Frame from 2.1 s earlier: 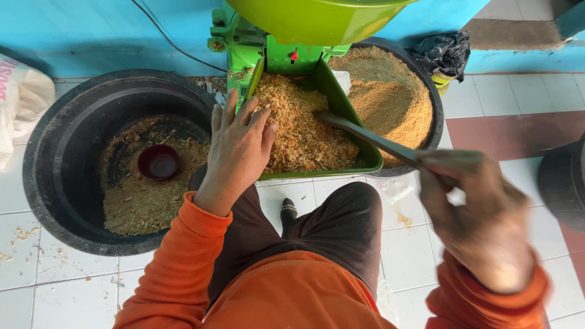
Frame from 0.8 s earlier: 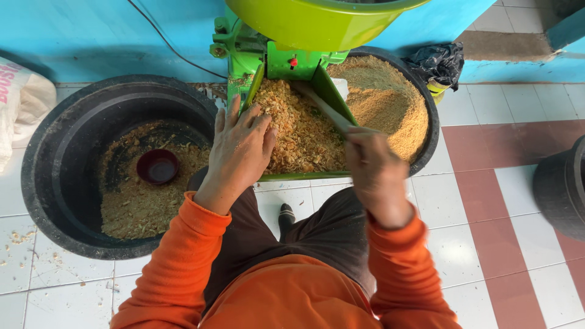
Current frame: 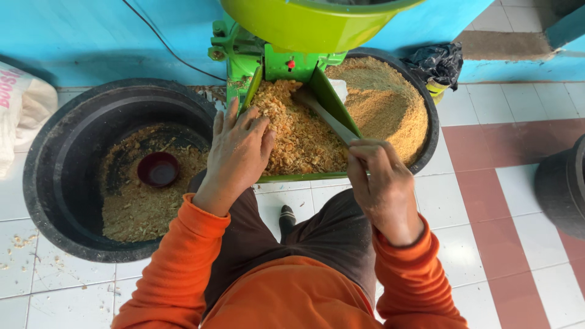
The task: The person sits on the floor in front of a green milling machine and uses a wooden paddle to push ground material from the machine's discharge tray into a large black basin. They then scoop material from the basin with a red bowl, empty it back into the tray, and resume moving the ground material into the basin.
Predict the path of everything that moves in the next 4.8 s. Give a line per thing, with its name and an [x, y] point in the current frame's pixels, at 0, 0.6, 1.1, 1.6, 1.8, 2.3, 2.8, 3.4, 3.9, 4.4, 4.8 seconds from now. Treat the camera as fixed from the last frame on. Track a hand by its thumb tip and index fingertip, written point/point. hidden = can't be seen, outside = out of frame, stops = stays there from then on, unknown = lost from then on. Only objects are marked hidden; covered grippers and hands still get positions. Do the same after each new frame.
long wooden paddle: [332, 122] [326, 118] [315, 112] [379, 150] [349, 129] [332, 119] [320, 113] [330, 117] [318, 111] [317, 110] [322, 113]
right hand: [351, 153]/[358, 153] [346, 152]/[351, 152] [322, 143]/[325, 138] [433, 177]/[447, 171] [382, 155]/[387, 149] [363, 149]/[365, 148] [334, 145]/[336, 139] [354, 151]/[358, 146] [333, 142]/[335, 133] stops

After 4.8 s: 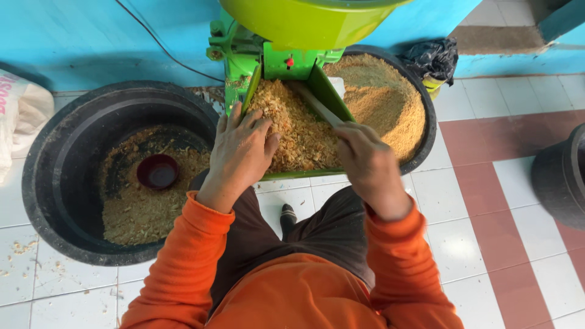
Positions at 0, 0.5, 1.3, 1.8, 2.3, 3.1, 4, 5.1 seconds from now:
long wooden paddle: [322, 110] [338, 118] [324, 109] [327, 115] [352, 121] [337, 128] [320, 104] [329, 119]
right hand: [338, 139]/[338, 127] [373, 151]/[372, 143] [348, 142]/[344, 133] [348, 146]/[346, 136] [397, 162]/[400, 148] [369, 161]/[371, 151] [350, 120]/[353, 116] [352, 153]/[354, 144]

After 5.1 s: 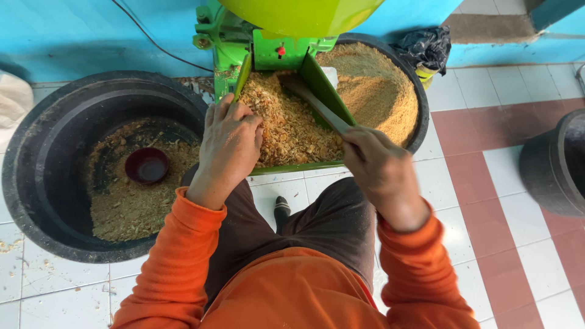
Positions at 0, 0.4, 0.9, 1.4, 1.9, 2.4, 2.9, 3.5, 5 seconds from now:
long wooden paddle: [323, 110] [313, 98] [318, 107] [321, 100] [426, 131] [388, 153] [327, 105] [337, 111] [337, 126]
left hand: [259, 131]/[258, 120] [255, 128]/[257, 118] [255, 128]/[255, 118] [259, 126]/[256, 117] [310, 154]/[327, 157] [274, 115]/[274, 96] [265, 130]/[262, 109] [253, 128]/[259, 113] [262, 67]/[272, 55]
right hand: [346, 145]/[348, 135] [327, 122]/[327, 113] [341, 137]/[341, 129] [351, 123]/[348, 117] [516, 155]/[520, 149] [449, 192]/[446, 172] [348, 130]/[357, 129] [363, 132]/[372, 134] [361, 146]/[371, 147]

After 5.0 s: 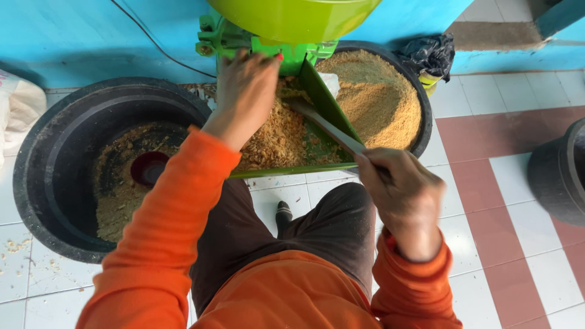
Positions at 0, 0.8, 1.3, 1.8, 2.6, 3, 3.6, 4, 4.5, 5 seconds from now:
long wooden paddle: [333, 130] [310, 109] [311, 104] [391, 143] [332, 116] [308, 105] [329, 120] [325, 114] [306, 102] [418, 171]
left hand: [263, 74]/[273, 62] [257, 128]/[254, 115] [282, 146]/[273, 126] [289, 126]/[285, 124] [233, 151]/[235, 152] [239, 146]/[238, 148] [273, 80]/[274, 77] [259, 125]/[258, 119] [262, 149]/[263, 150] [291, 148]/[286, 151]
right hand: [356, 150]/[366, 151] [330, 127]/[337, 127] [323, 129]/[329, 123] [458, 178]/[474, 174] [350, 128]/[374, 122] [324, 128]/[335, 121] [360, 148]/[370, 144] [347, 134]/[354, 129] [322, 131]/[325, 124] [512, 202]/[519, 198]

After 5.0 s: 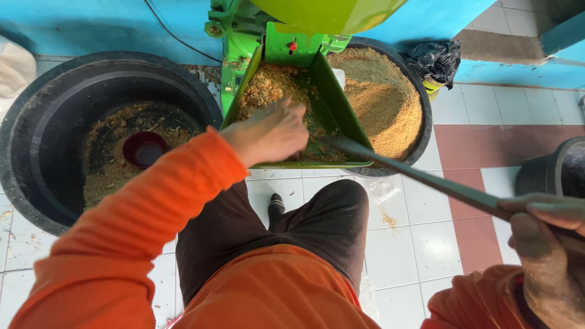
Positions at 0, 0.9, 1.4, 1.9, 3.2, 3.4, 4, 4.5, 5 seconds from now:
long wooden paddle: [420, 176] [330, 106] [364, 129] [331, 107] [314, 99] [359, 117] [390, 165] [327, 113] [319, 107]
left hand: [293, 141]/[287, 144] [246, 130]/[250, 131] [275, 80]/[282, 79] [265, 119]/[265, 107] [247, 125]/[255, 115] [263, 129]/[263, 120] [293, 94]/[298, 81] [249, 106]/[252, 98] [261, 117]/[259, 100]
right hand: [512, 215]/[519, 212] [357, 130]/[365, 127] [402, 160]/[415, 161] [350, 140]/[354, 134] [328, 130]/[331, 127] [404, 142]/[408, 143] [461, 189]/[473, 181] [356, 145]/[373, 132] [336, 138]/[352, 129]

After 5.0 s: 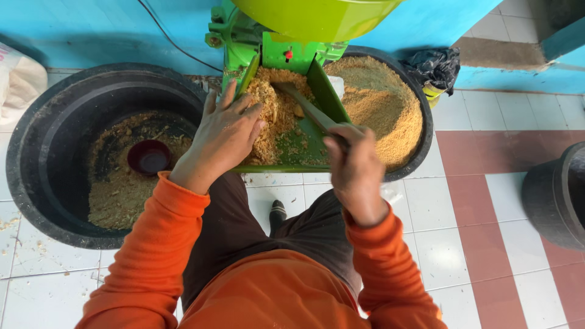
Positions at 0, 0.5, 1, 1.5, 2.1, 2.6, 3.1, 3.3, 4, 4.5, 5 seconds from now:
long wooden paddle: [315, 112] [312, 114] [325, 108] [323, 121] [332, 117] [340, 123] [310, 106] [318, 115] [326, 125] [322, 101] [314, 103]
left hand: [260, 124]/[258, 107] [262, 127]/[255, 112] [264, 127]/[257, 111] [262, 128]/[254, 116] [264, 130]/[256, 116] [266, 133]/[259, 116] [265, 134]/[260, 118] [265, 134]/[260, 117] [269, 133]/[263, 116] stops
right hand: [332, 143]/[347, 133] [327, 141]/[341, 134] [352, 143]/[361, 137] [344, 145]/[352, 142] [365, 141]/[374, 136] [370, 140]/[377, 139] [325, 139]/[332, 134] [356, 143]/[359, 140] [364, 162]/[361, 153] [337, 123]/[343, 118] [333, 127]/[338, 121]

